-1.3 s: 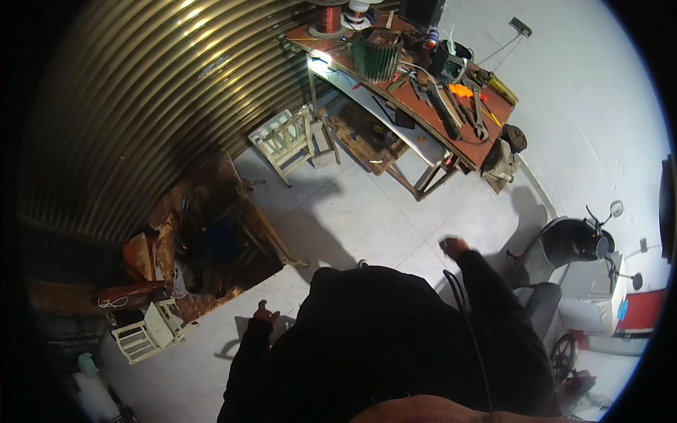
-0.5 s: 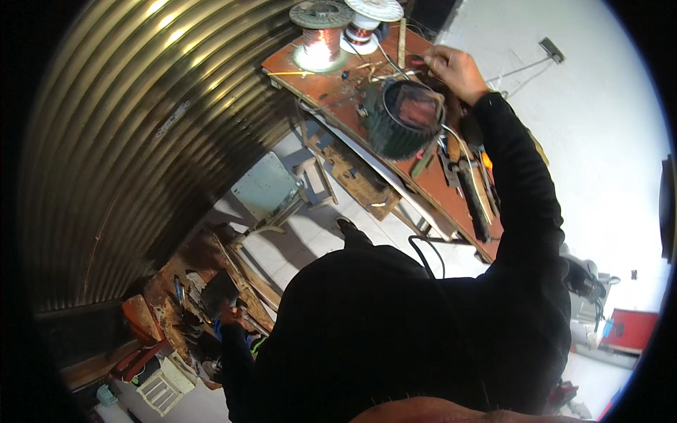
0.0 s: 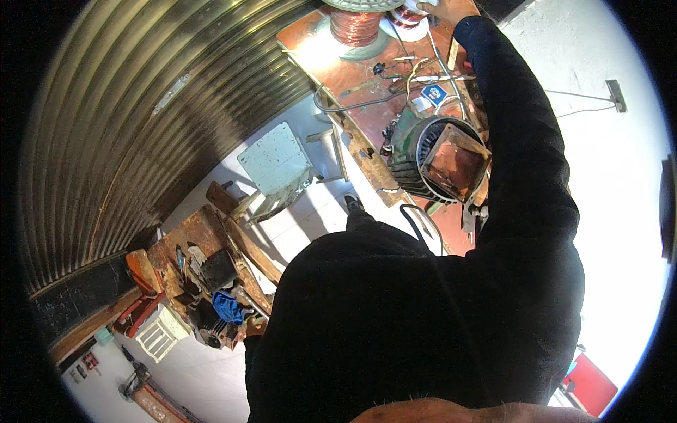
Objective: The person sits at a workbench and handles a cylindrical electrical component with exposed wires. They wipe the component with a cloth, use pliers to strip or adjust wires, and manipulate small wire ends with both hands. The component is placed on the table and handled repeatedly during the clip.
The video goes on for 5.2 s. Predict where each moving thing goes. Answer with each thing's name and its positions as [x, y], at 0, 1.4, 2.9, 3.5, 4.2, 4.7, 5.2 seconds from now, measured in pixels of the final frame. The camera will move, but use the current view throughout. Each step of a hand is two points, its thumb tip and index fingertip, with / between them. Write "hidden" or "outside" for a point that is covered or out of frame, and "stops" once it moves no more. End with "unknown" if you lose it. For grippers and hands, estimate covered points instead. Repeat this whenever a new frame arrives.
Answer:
white spool of copper wire: [408, 16] outside [169, 346] [266, 390] [387, 282] [420, 295] [394, 345]
left hand: [270, 315]/[254, 308] [239, 273]/[229, 266] [126, 341]/[121, 337] outside/[185, 412] outside [175, 402]/[174, 393] [156, 369]/[159, 363]

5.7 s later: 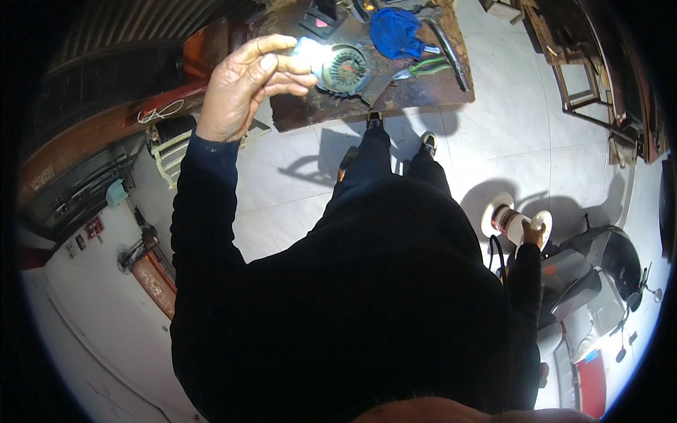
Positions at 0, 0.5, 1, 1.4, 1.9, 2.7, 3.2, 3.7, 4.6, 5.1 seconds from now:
white spool of copper wire: [514, 223] [502, 193] [477, 167] [468, 161] [469, 166] [472, 175] stops
thin copper wire strand: hidden [419, 163] [428, 105] [419, 142] [408, 184] [361, 140] [330, 147] [363, 135] hidden hidden
light blue cloth: [309, 55] [309, 55] [309, 55] [309, 55] [309, 55] [309, 55] [309, 55] [309, 55] [300, 72] [299, 84]
left hand: [267, 53]/[293, 42] [395, 151]/[410, 152] [411, 84]/[420, 83] [405, 117]/[410, 108] [393, 172]/[410, 169] [239, 119]/[245, 108] [332, 154]/[347, 150] [271, 97]/[280, 86] [293, 69]/[291, 59] [314, 24]/[308, 7]
right hand: [523, 219]/[543, 220] [501, 195]/[524, 191] [474, 168]/[494, 165] [457, 164]/[478, 157] [420, 193]/[412, 178] [472, 175]/[474, 169] [371, 171]/[368, 151] [394, 155]/[390, 154] [461, 124]/[455, 116] [445, 124]/[442, 118]

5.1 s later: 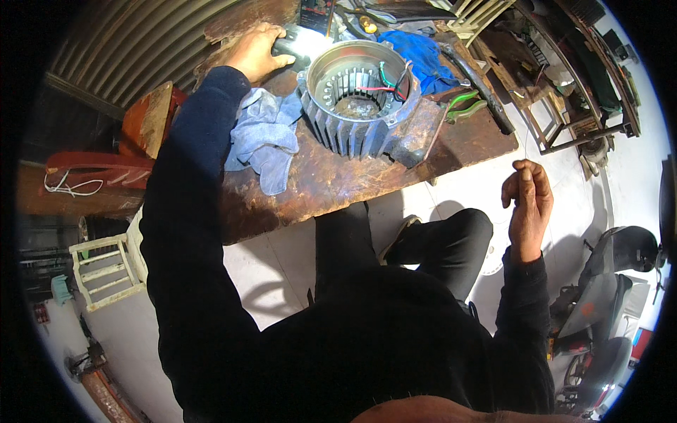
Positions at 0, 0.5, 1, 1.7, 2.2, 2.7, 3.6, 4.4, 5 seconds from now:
blue finned motor housing: [363, 100] [363, 100] [363, 100] [363, 100] [363, 100] [363, 100] [359, 101] [334, 122] [364, 150]
smartphone: [315, 15] [285, 8] [278, 11] [274, 12] [274, 14] [272, 14] hidden [279, 17] [279, 17]
dark phone stand: [296, 47] [291, 57] [285, 61] stops
left hand: [287, 58]/[282, 32] [282, 63]/[278, 47] [267, 21]/outside [241, 7]/outside [245, 10]/outside [246, 12]/outside [372, 44]/[372, 30] [316, 74]/[313, 56] [332, 125]/[325, 93]
right hand: [528, 169]/[513, 165] [515, 174]/[501, 175] [516, 202]/[507, 204] [501, 213]/[499, 214] [486, 219]/[487, 220] [476, 212]/[479, 217] [501, 213]/[498, 210] [443, 127]/[440, 133] [446, 97]/[432, 94]

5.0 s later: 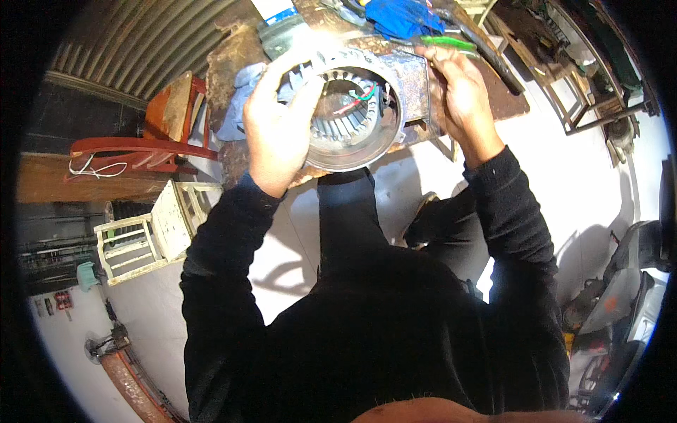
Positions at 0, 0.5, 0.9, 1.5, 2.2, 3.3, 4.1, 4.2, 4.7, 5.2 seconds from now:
thin copper wire strand: hidden hidden hidden hidden [438, 218] [410, 199] [378, 216] [377, 216] [394, 200] [427, 182]
blue finned motor housing: [354, 108] [362, 111] [369, 106] [373, 87] [383, 101] stops
left hand: [313, 82]/[305, 54] [282, 89]/[296, 62] [310, 83]/[296, 68] [335, 61]/[328, 48] [410, 215]/[424, 174] [363, 208]/[368, 204] [346, 216]/[352, 212] [349, 215]/[356, 211] [379, 205]/[381, 202] [362, 202]/[366, 201]
right hand: [435, 53]/[422, 52] [441, 63]/[430, 58] [458, 56]/[446, 51] [542, 95]/[537, 93] [424, 232]/[424, 226] [491, 156]/[490, 143] [385, 108]/[389, 93] [393, 118]/[396, 103] [403, 207]/[406, 199] [487, 172]/[480, 170]

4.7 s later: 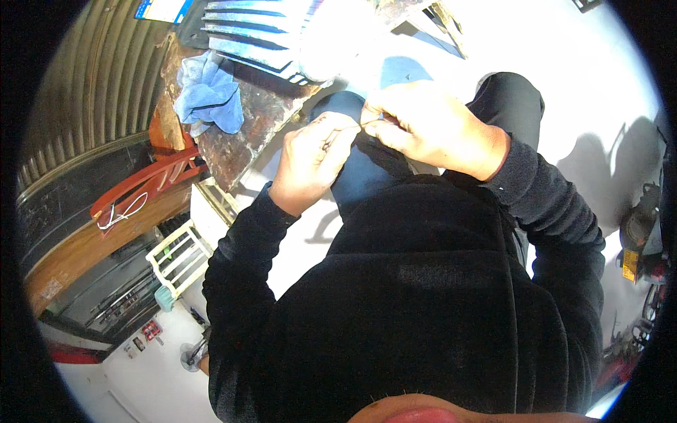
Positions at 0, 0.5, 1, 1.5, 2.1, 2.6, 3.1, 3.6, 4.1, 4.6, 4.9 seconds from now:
thin copper wire strand: [361, 125] [399, 89] [411, 88] [376, 109] [435, 49] [429, 42] [423, 34] [373, 151] [370, 137] [366, 124] hidden
green-handled pliers: outside outside outside outside outside outside outside outside outside outside [443, 118]
left hand: [348, 136]/[352, 132] [324, 141]/[331, 137] [315, 145]/[322, 140] [302, 158]/[305, 154] [373, 111]/[380, 56] [404, 73]/[405, 57] [373, 75]/[380, 71] [353, 147]/[352, 141] [352, 162]/[347, 156] [359, 129]/[362, 130] [341, 97]/[353, 93]
right hand: [369, 131]/[373, 119] [482, 53]/[474, 54] [534, 39]/[530, 43] [543, 51]/[541, 55] [483, 53]/[466, 44] [457, 32]/[445, 33] [469, 49]/[460, 27] outside outside outside [464, 156]/[466, 143]

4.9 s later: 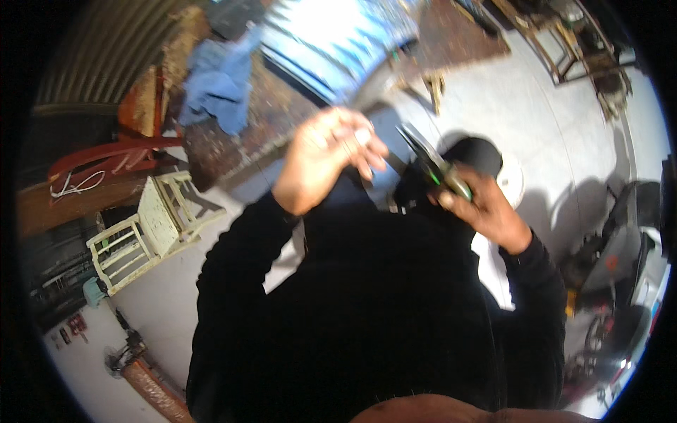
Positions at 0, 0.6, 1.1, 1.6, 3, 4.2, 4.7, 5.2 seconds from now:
thin copper wire strand: hidden hidden hidden hidden hidden hidden [376, 153] [352, 193]
green-handled pliers: [436, 167] [410, 176] [430, 182] [422, 180] [410, 179] [472, 32] stops
left hand: [362, 131]/[369, 131] [367, 154]/[373, 154] [342, 138]/[350, 130] [355, 140]/[360, 130] [367, 158]/[370, 157] [343, 183]/[347, 181] [291, 140]/[297, 131] [361, 211]/[364, 182]
right hand: [444, 198]/[443, 189] [410, 199]/[405, 183] [450, 180]/[451, 167] [420, 209]/[415, 182] [408, 197]/[414, 183] [440, 94]/[438, 69] [414, 164]/[409, 163] [359, 198]/[363, 189]

